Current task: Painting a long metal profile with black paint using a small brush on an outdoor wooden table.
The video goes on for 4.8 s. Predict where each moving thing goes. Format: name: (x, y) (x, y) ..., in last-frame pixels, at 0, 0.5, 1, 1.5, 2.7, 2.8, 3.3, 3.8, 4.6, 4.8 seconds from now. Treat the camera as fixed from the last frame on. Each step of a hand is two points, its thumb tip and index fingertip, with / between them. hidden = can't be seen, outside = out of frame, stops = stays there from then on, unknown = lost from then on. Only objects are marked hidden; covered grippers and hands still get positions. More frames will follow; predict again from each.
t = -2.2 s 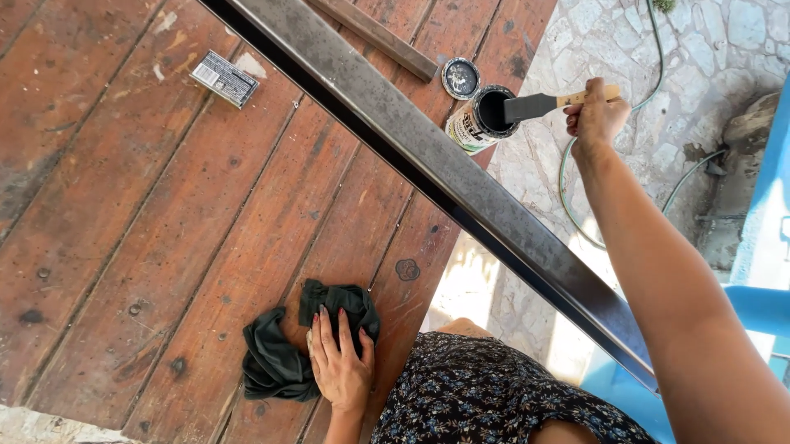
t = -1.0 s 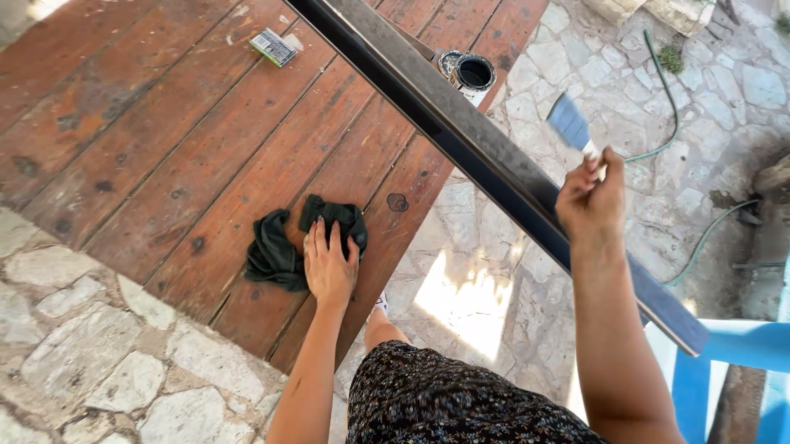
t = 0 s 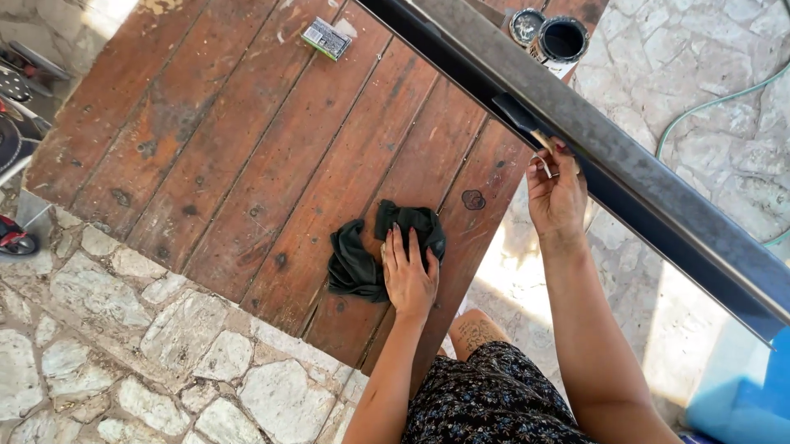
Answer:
small paintbrush with wooden handle: (535, 133) (522, 109) (515, 106) (525, 113) (519, 108) (522, 112) (547, 133) (565, 151) (561, 148) (538, 125)
right hand: (558, 148)/(555, 145) (546, 121)/(544, 126) (543, 116)/(537, 119) (555, 121)/(549, 125) (544, 117)/(528, 124) (543, 121)/(529, 130) (587, 139)/(565, 151) (598, 161)/(587, 159) (596, 155)/(588, 163) (567, 133)/(562, 136)

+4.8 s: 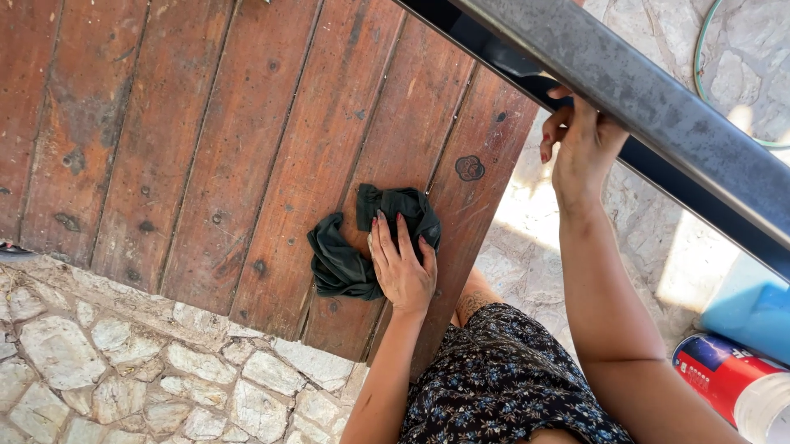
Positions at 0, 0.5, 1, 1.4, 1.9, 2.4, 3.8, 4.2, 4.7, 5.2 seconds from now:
small paintbrush with wooden handle: (543, 74) (619, 130) (708, 195) outside outside hidden outside outside outside outside
left hand: (417, 237)/(399, 216) (418, 236)/(401, 215) (424, 238)/(406, 215) (460, 271)/(431, 252) (561, 291)/(531, 272) (494, 299)/(460, 290) (441, 229)/(404, 203) (438, 232)/(405, 208) (440, 236)/(404, 212) (435, 239)/(405, 214)
right hand: (584, 84)/(577, 87) (662, 138)/(654, 143) (751, 202)/(732, 220) outside outside unknown

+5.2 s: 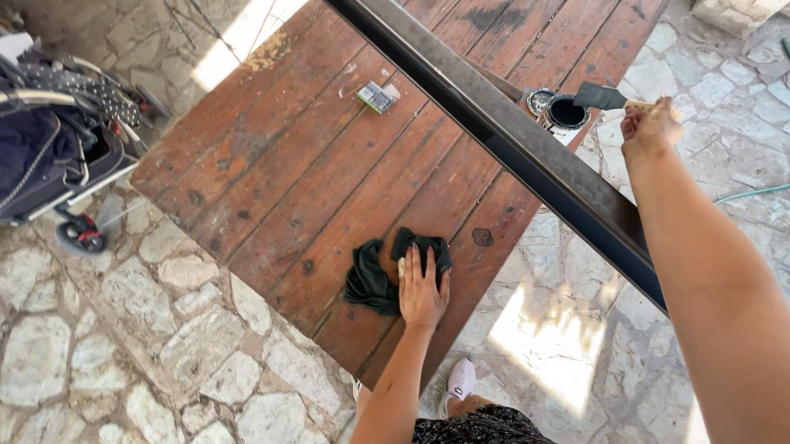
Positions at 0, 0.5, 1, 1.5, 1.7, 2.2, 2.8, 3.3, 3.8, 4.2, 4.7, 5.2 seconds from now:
small paintbrush with wooden handle: (626, 102) (592, 156) (509, 172) (484, 128) (481, 122) (481, 125) (483, 128) (503, 145) (506, 157) (499, 153) (462, 111) (503, 146)
dark green rag: (393, 271) (381, 247) (367, 215) stops
left hand: (448, 271)/(430, 247) (388, 228)/(388, 224) (377, 186)/(373, 174) (379, 192)/(375, 181) (379, 191)/(376, 180) (379, 192)/(376, 181) (379, 189)/(375, 178) (377, 191)/(372, 180) (376, 193)/(372, 181) (371, 196)/(368, 185) (377, 194)/(373, 183) (379, 196)/(374, 182)
right hand: (666, 97)/(650, 95) (622, 165)/(599, 170) (529, 185)/(521, 182) (500, 137)/(494, 141) (499, 128)/(489, 137) (503, 129)/(489, 137) (508, 132)/(487, 141) (528, 152)/(521, 157) (532, 166)/(511, 170) (519, 158)/(516, 163) (476, 114)/(459, 119) (522, 156)/(499, 154)

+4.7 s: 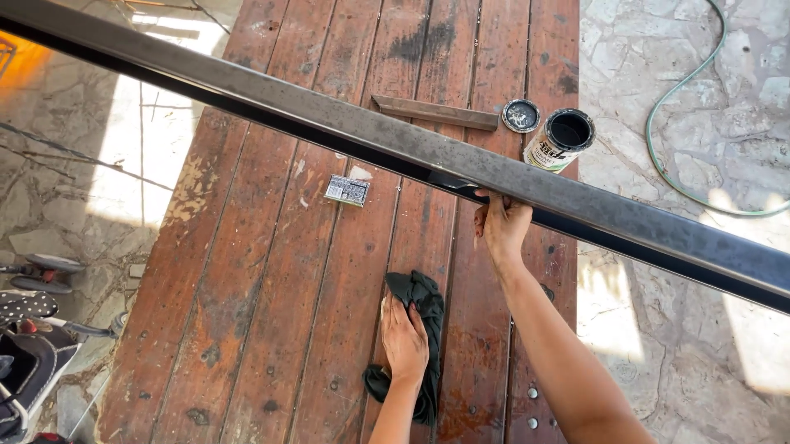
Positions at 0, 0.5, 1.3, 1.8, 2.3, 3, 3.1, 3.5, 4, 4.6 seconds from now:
small paintbrush with wooden handle: (475, 189) (552, 220) (605, 250) (440, 176) (430, 175) (444, 184) (462, 191) (407, 169) (521, 216) (736, 294)
right hand: (494, 187)/(476, 199) (581, 223)/(553, 231) (636, 260)/(631, 256) (465, 177)/(463, 185) (458, 178)/(439, 186) (467, 185)/(458, 193) (484, 193)/(478, 197) (433, 173)/(415, 181) (543, 210)/(533, 216) (771, 286)/(752, 289)

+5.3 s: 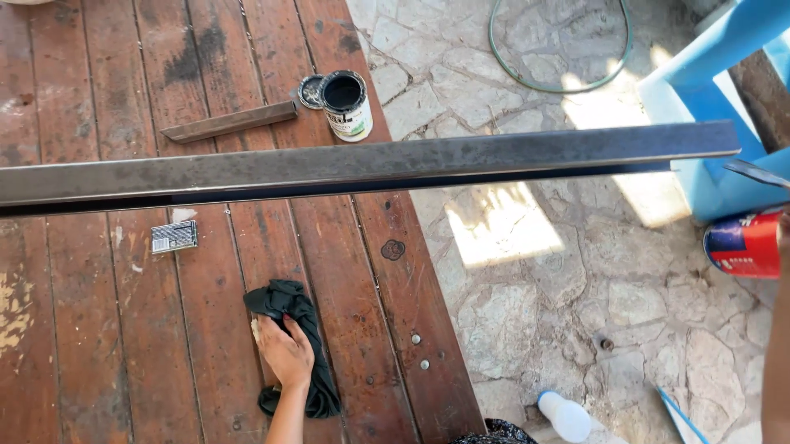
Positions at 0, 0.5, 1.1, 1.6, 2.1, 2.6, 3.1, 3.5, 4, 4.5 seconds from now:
small paintbrush with wooden handle: (768, 178) (531, 6) (339, 73) (340, 80) (353, 67) (321, 85) (347, 78) (277, 147) (188, 230) (111, 401)
left hand: (285, 318)/(262, 308) (289, 316)/(266, 307) (290, 317)/(269, 307) (288, 316)/(268, 306) (290, 314)/(269, 304) (284, 316)/(263, 304) (272, 330)/(251, 311) (158, 407)/(155, 372) outside outside
right hand: outside/(788, 182) outside (320, 58)/(343, 64) (323, 59)/(345, 66) (354, 26)/(367, 46) (309, 67)/(321, 79) (380, 62)/(369, 83) (312, 150)/(297, 162) (217, 240)/(207, 244) (135, 410)/(127, 412)

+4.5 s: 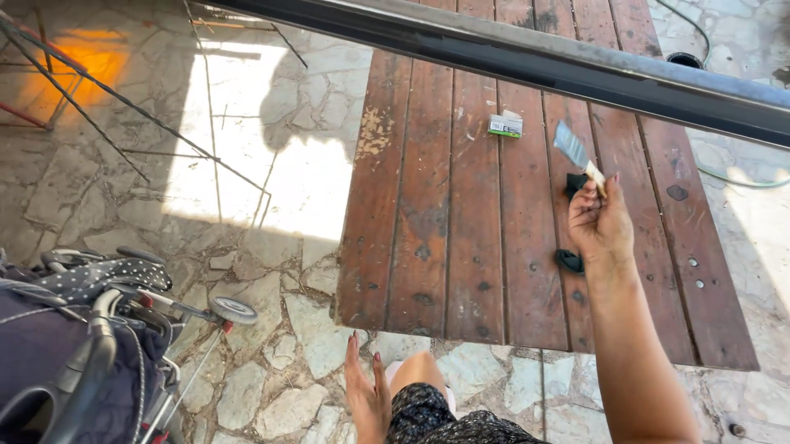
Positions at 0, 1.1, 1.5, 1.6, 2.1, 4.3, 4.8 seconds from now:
small paintbrush with wooden handle: (588, 166) (505, 197) (493, 166) (476, 140) (475, 42) (497, 56) (462, 39)
left hand: (374, 354)/(352, 334) (286, 206)/(293, 191) (258, 158)/(265, 147) (235, 118)/(245, 106) (248, 36)/(255, 13) unknown
right hand: (615, 174)/(600, 176) (524, 220)/(506, 209) (503, 196)/(499, 190) (482, 163)/(482, 154) (469, 58)/(474, 45) (482, 46)/(482, 52) (445, 33)/(448, 32)

